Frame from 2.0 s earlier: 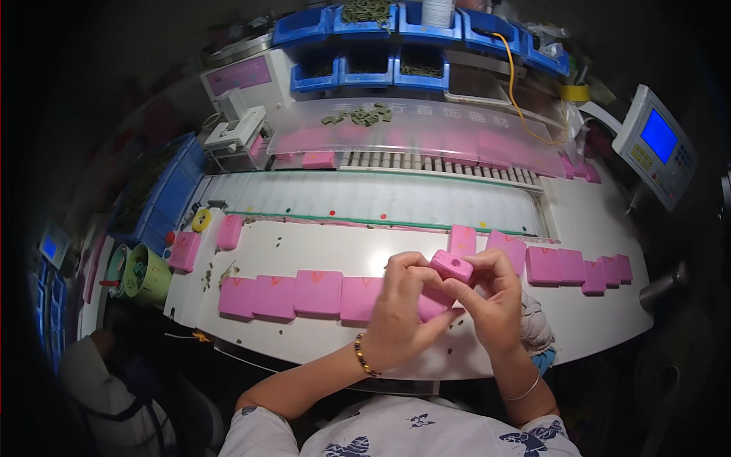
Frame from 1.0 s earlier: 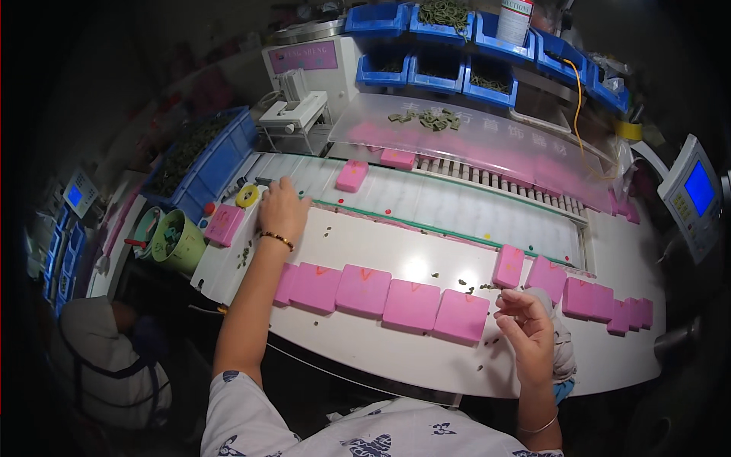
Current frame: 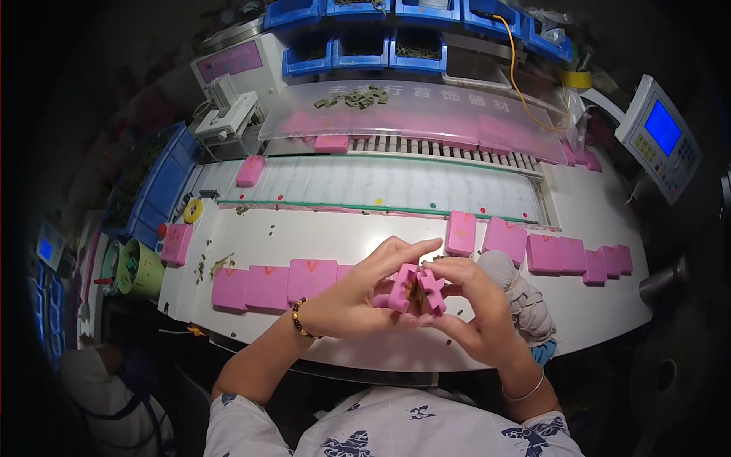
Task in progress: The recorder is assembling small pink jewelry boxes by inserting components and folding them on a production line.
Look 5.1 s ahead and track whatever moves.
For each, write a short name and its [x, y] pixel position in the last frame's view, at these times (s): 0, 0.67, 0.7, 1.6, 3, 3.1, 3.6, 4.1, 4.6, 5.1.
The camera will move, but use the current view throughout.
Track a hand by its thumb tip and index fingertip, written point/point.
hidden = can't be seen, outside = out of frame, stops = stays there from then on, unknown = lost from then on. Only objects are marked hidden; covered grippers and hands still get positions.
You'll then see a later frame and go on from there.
small pink rubber mold: [416, 291] [420, 305] [414, 308] [399, 285] [402, 314] [398, 311] [370, 125] [414, 210] [440, 269] [433, 320]
grey cloth powder bag: [522, 302] [522, 302] [522, 302] [522, 302] [522, 302] [522, 302] [522, 302] [501, 281] [536, 249] [460, 292]
green wax ring: hidden hidden hidden [395, 280] [426, 267] [418, 255] hidden hidden hidden hidden
left hand: [409, 326]/[438, 245] [422, 258]/[426, 264] [419, 252]/[426, 267] [383, 231]/[388, 244] [422, 286]/[423, 279] [416, 276]/[418, 272] [405, 126]/[398, 135] [425, 175]/[421, 190] [433, 224]/[450, 232] [436, 234]/[446, 230]
right hand: [428, 317]/[434, 265] [423, 305]/[427, 249] [415, 312]/[427, 242] [417, 298]/[419, 286] [452, 284]/[454, 285] [458, 274]/[459, 279] [462, 280]/[466, 271] [501, 302]/[511, 254] [524, 278]/[534, 230] [467, 318]/[438, 292]

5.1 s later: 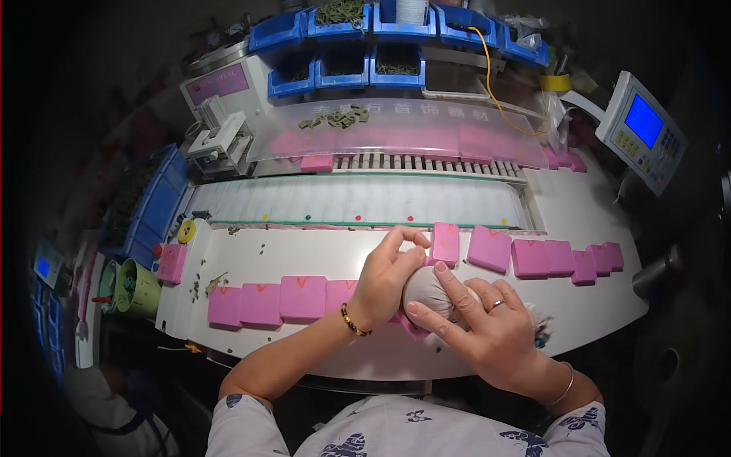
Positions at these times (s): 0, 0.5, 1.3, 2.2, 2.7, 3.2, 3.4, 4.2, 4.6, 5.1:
small pink rubber mold: [409, 322] [392, 251] [404, 270] [234, 186] stops
grey cloth powder bag: [440, 297] [494, 287] [519, 303] stops
small pink rubber mold: [316, 163] [316, 163] [316, 163] [319, 160] [289, 142] hidden hidden hidden hidden hidden
left hand: [417, 244]/[427, 239] [372, 206]/[401, 230] [415, 296]/[398, 265] [336, 169]/[315, 151] [315, 141]/[297, 133] [348, 141]/[337, 133] [353, 146]/[340, 136] [524, 171]/[517, 147] [526, 169]/[521, 146] [537, 180]/[529, 156]
right hand: [452, 322]/[421, 299] [498, 301]/[483, 269] [413, 285]/[423, 266] [463, 323]/[463, 306] [463, 322]/[462, 308] [467, 323]/[467, 310] [501, 318]/[501, 306] [568, 181]/[583, 182] [566, 152]/[574, 149] [570, 166]/[578, 158]

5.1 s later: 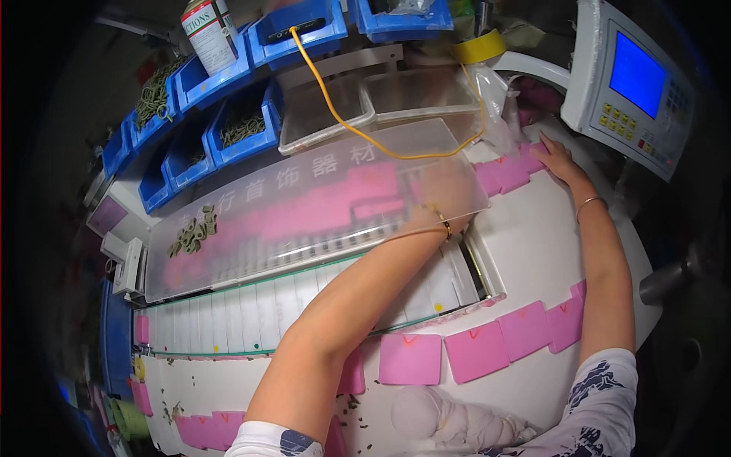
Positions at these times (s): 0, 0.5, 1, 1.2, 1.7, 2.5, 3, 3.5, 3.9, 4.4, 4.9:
small pink rubber mold: [353, 371] [353, 371] [353, 371] [353, 371] [353, 371] [290, 362] [276, 365] outside outside outside [368, 433]
pink mold insert with yellow plug: hidden hidden hidden hidden hidden hidden hidden hidden hidden outside [265, 445]
row of pink rubber molds: [503, 173] [560, 254] [555, 290] [528, 276] [535, 319] stops
square pink rubber mold: [411, 359] [411, 359] [411, 359] [411, 359] [404, 350] [385, 390] stops
left hand: [487, 201]/[468, 168] [547, 281]/[531, 247] [524, 301]/[510, 274] [425, 285]/[427, 261] [321, 386]/[312, 354] [310, 381]/[288, 334] [294, 382]/[267, 332] outside outside outside [262, 410]/[247, 412]
right hand: [534, 150]/[542, 134] [591, 228]/[596, 208] [589, 257]/[592, 235] [592, 257]/[592, 233] [406, 353]/[398, 311] outside/[336, 441] [340, 450]/[315, 422] [334, 449]/[320, 408] outside/[294, 452] outside/[327, 428] [382, 447]/[365, 388]

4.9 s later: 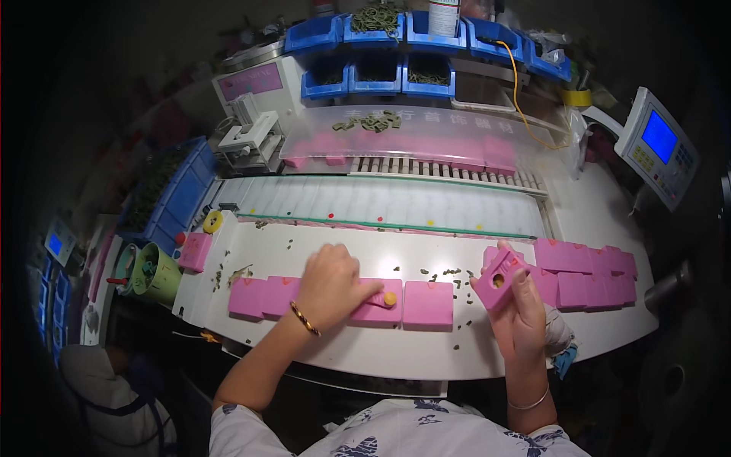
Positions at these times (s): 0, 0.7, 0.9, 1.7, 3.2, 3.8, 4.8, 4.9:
small pink rubber mold: [500, 278] [487, 302] [484, 298] [468, 300] [435, 296] [416, 294] [426, 326] [426, 326]
green wax ring: hidden hidden hidden hidden [430, 285] [470, 267] [447, 293] [448, 294]
left hand: [373, 278]/[352, 279] [344, 164]/[341, 154] [309, 161]/[302, 154] [311, 173]/[310, 159] [422, 247]/[440, 265] [402, 233]/[427, 250] [441, 312]/[450, 301] [440, 312]/[449, 301]
right hand: [526, 267]/[504, 244] [482, 312]/[491, 272] [478, 311]/[487, 272] [460, 315]/[470, 271] [448, 294]/[453, 266] [477, 283]/[487, 276] [449, 315]/[456, 307] [451, 312]/[457, 305]

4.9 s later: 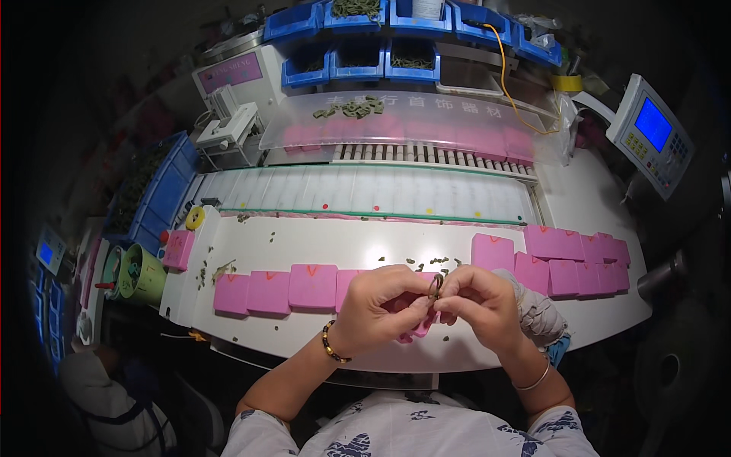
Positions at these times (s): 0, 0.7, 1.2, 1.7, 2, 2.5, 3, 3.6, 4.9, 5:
small pink rubber mold: [413, 320] [394, 298] [349, 280] [391, 174] [431, 272] [411, 269] [422, 293] [414, 289] [344, 252] [354, 260]
grey cloth powder bag: [538, 316] [538, 316] [538, 316] [538, 316] [538, 316] [538, 316] [512, 294] [480, 278] [531, 284] [531, 284]
green wax ring: [435, 286] [420, 264] [391, 244] hidden hidden hidden hidden hidden hidden hidden
left hand: [428, 305]/[437, 293] [412, 279]/[408, 277] [379, 255]/[371, 257] [404, 137]/[406, 141] [437, 232]/[448, 237] [397, 214]/[443, 243] [416, 243]/[448, 265] [398, 234]/[434, 255] [353, 250]/[341, 225] [357, 253]/[348, 233]
right hand: [439, 304]/[445, 297] [450, 267]/[453, 258] [444, 279]/[442, 260] [445, 288]/[448, 262] [435, 294]/[428, 270] [435, 330]/[418, 309] [523, 313]/[506, 275] [470, 313]/[441, 285] [390, 327]/[386, 285] [378, 325]/[371, 292]

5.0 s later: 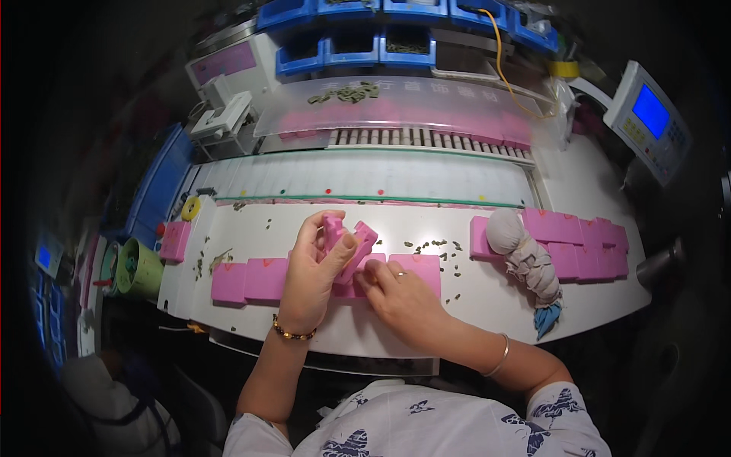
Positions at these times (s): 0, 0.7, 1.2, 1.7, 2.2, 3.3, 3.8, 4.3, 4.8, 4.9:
small pink rubber mold: [347, 243] [401, 260] [418, 266] [433, 263] [433, 269] [433, 256] [433, 263] [432, 278] [444, 298] [440, 285]
pink mold insert with yellow plug: [363, 274] [492, 233] [509, 229] [440, 269] hidden hidden hidden hidden hidden hidden
left hand: [351, 236]/[341, 217] [419, 293]/[402, 236] [442, 298]/[418, 245] [447, 293]/[436, 240] [432, 292]/[436, 259] [431, 281]/[426, 239] [444, 288]/[425, 246] [401, 250]/[438, 261] [422, 300]/[433, 286] [420, 286]/[430, 270]
right hand: [374, 310]/[367, 277] [500, 234]/[501, 229] [507, 230]/[510, 229] [452, 277]/[452, 269] [440, 285]/[439, 268] [433, 266]/[443, 248] [456, 240]/[455, 257] [443, 264]/[454, 254] [450, 293]/[454, 274] [444, 289]/[450, 270]

